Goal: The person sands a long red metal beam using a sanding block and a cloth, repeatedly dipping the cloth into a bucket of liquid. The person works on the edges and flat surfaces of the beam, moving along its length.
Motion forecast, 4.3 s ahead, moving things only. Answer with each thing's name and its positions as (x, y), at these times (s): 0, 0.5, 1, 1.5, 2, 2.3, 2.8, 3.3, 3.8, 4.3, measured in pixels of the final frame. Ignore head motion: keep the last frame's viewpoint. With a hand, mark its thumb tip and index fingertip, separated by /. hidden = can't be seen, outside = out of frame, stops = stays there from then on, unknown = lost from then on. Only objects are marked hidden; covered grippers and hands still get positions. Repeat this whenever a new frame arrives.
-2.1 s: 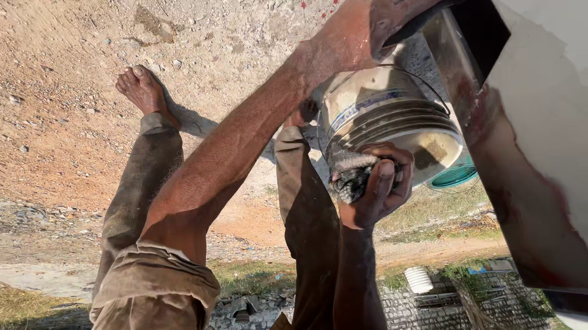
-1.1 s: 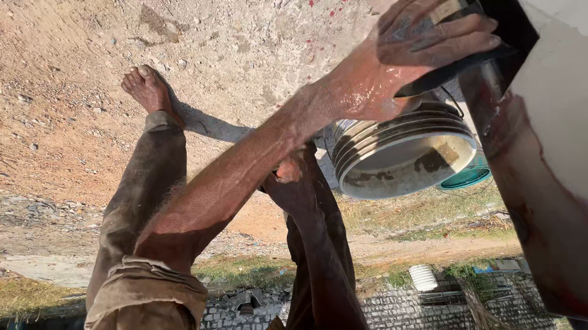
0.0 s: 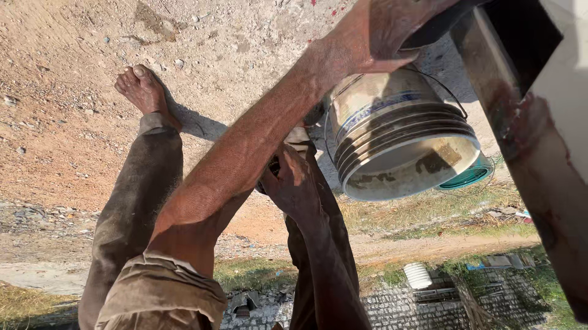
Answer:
dark sandpaper sheet: (439, 25) (481, 63) (507, 127) (522, 97) (529, 99) (439, 125) (207, 172) (215, 144) (274, 51) outside
dark striped cloth: (269, 172) (263, 167) (266, 164) (264, 162) (264, 166) (304, 174) outside (473, 17) (358, 165) (448, 89)
left hand: (445, 89)/(514, 20) (455, 108)/(458, 71) (513, 171)/(510, 94) (498, 191)/(504, 133) (501, 182)/(520, 131) (441, 177)/(454, 123) (200, 192)/(208, 166) (212, 166)/(214, 139) (285, 77)/(268, 36) outside
right hand: (265, 170)/(272, 155) (250, 161)/(260, 156) (252, 156)/(263, 152) (249, 156)/(261, 150) (251, 162)/(262, 153) (299, 162)/(305, 153) (536, 248)/(558, 188) (437, 60)/(444, 21) (379, 146)/(370, 123) (506, 48)/(470, 85)

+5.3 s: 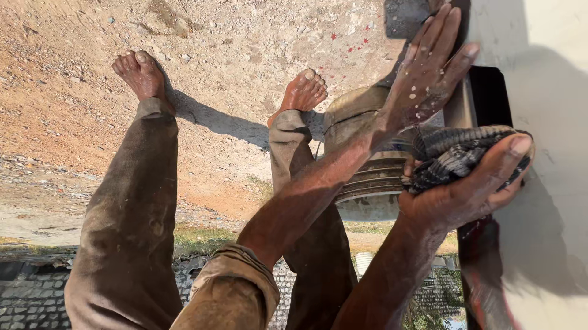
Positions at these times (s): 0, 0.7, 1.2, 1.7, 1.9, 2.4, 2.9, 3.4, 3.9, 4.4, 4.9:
dark sandpaper sheet: (459, 23) (465, 37) (463, 16) (461, 61) (462, 83) (461, 49) (454, 41) (460, 47) (464, 53) (464, 13) (474, 31)
dark striped cloth: (464, 158) (459, 156) (463, 160) (471, 164) (472, 168) (465, 166) (478, 167) (478, 163) (473, 167) (476, 167) (479, 164)
left hand: (475, 68)/(499, 30) (468, 78)/(477, 36) (475, 52)/(475, 17) (452, 105)/(461, 69) (448, 106)/(460, 67) (452, 84)/(456, 45) (452, 96)/(451, 61) (466, 73)/(460, 34) (477, 71)/(469, 27) (489, 20)/outside (484, 65)/(478, 24)
right hand: (429, 139)/(518, 138) (491, 149)/(528, 134) (504, 148)/(533, 149) (482, 168)/(521, 154) (458, 172)/(497, 159) (487, 174)/(539, 169) (475, 161)/(552, 160) (522, 165)/(528, 154) (516, 176)/(532, 157) (518, 162)/(533, 148) (512, 164)/(507, 140)

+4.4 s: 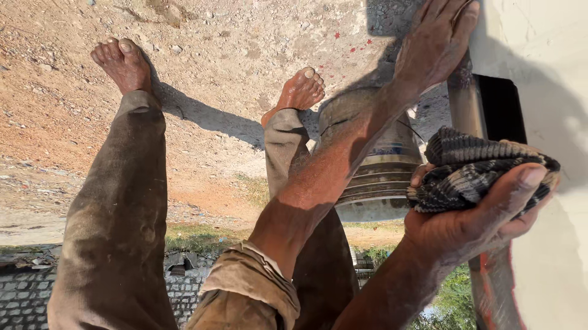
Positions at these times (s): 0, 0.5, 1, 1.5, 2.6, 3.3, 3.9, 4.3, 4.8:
dark sandpaper sheet: (462, 11) (474, 28) (470, 82) (462, 29) (468, 17) (469, 73) (472, 78) (466, 57) (475, 60)
dark striped cloth: (478, 171) (484, 169) (484, 167) (486, 170) (480, 168) (480, 174) (480, 173) (466, 171) (463, 175)
left hand: (487, 20)/outside (482, 65)/(480, 22) (479, 101)/(474, 48) (476, 64)/(478, 28) (475, 39)/outside (469, 76)/(472, 39) (460, 98)/(474, 59) (445, 91)/(463, 50) (451, 86)/(472, 53)
right hand: (527, 168)/(535, 153) (525, 170)/(511, 144) (539, 172)/(515, 151) (544, 172)/(521, 152) (507, 171)/(528, 152) (509, 185)/(512, 164) (512, 177)/(529, 158) (500, 178)/(515, 153) (493, 188)/(509, 160)

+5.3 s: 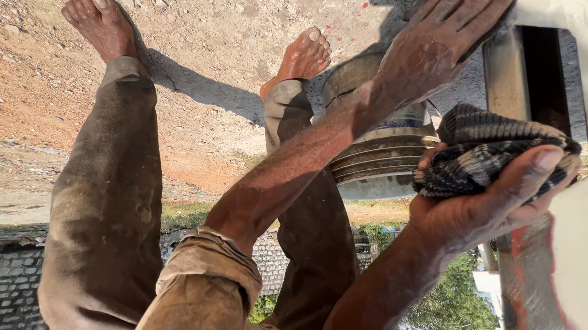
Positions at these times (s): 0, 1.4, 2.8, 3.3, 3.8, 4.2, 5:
dark sandpaper sheet: (487, 35) (219, 143) (174, 139) (185, 135) (207, 127) (211, 112) (481, 41)
dark striped cloth: (492, 153) hidden outside outside outside (357, 97) (460, 136)
left hand: (463, 50)/(500, 12) (219, 163)/(224, 132) (174, 155)/(177, 118) (184, 154)/(191, 117) (202, 150)/(211, 121) (206, 133)/(213, 102) (509, 85)/(534, 38)
right hand: (530, 164)/(569, 151) (377, 134)/(378, 133) (460, 6)/outside outside outside (350, 98)/(354, 74) (505, 127)/(482, 104)

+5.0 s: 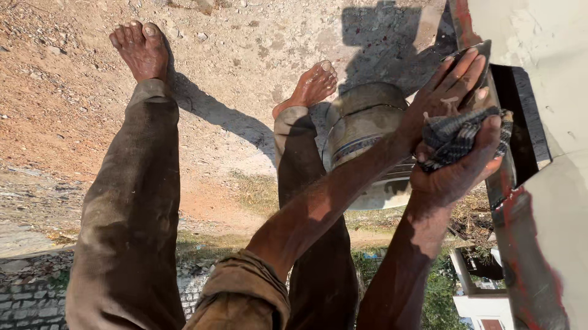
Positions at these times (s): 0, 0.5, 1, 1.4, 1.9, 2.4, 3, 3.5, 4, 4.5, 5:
dark sandpaper sheet: (471, 66) (468, 4) (471, 48) (466, 18) (470, 52) (472, 46) (467, 25) (469, 24) (470, 40) (471, 55) (463, 28)
dark striped cloth: (459, 139) (471, 121) (468, 130) (465, 126) (471, 132) (470, 132) (459, 130) (478, 133) (468, 132) (475, 134) (469, 132)
left hand: (494, 99)/(512, 63) (484, 22)/outside (492, 47)/(499, 7) (478, 36)/outside (478, 59)/(487, 27) (463, 81)/(476, 51) (469, 56)/(476, 27) (485, 46)/(490, 11) (486, 40)/(488, 8) (487, 57)/(496, 26) (482, 57)/(485, 24)
right hand: (496, 130)/(474, 114) (512, 104)/(500, 109) (502, 110)/(475, 106) (495, 115)/(483, 113) (506, 124)/(485, 119) (509, 127)/(488, 118) (499, 124)/(483, 119) (504, 135)/(486, 118) (505, 134)/(495, 120) (503, 135)/(484, 119) (494, 138)/(503, 122)

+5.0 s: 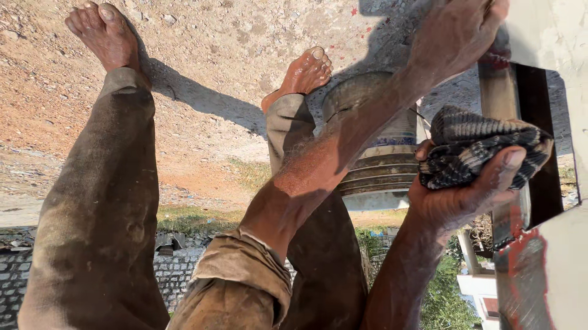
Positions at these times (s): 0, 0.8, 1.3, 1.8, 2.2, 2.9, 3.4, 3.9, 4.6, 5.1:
dark sandpaper sheet: (487, 11) (181, 185) (193, 163) (206, 154) (217, 179) outside outside outside (362, 297) (387, 203)
dark striped cloth: (480, 148) hidden hidden (443, 5) (317, 155) outside outside outside (337, 329) (385, 214)
left hand: (508, 50)/(516, 6) (188, 200)/(197, 164) (191, 184)/(201, 148) (204, 177)/(212, 144) (185, 174)/(214, 153) outside outside outside (348, 329)/(357, 320) (423, 216)/(408, 192)

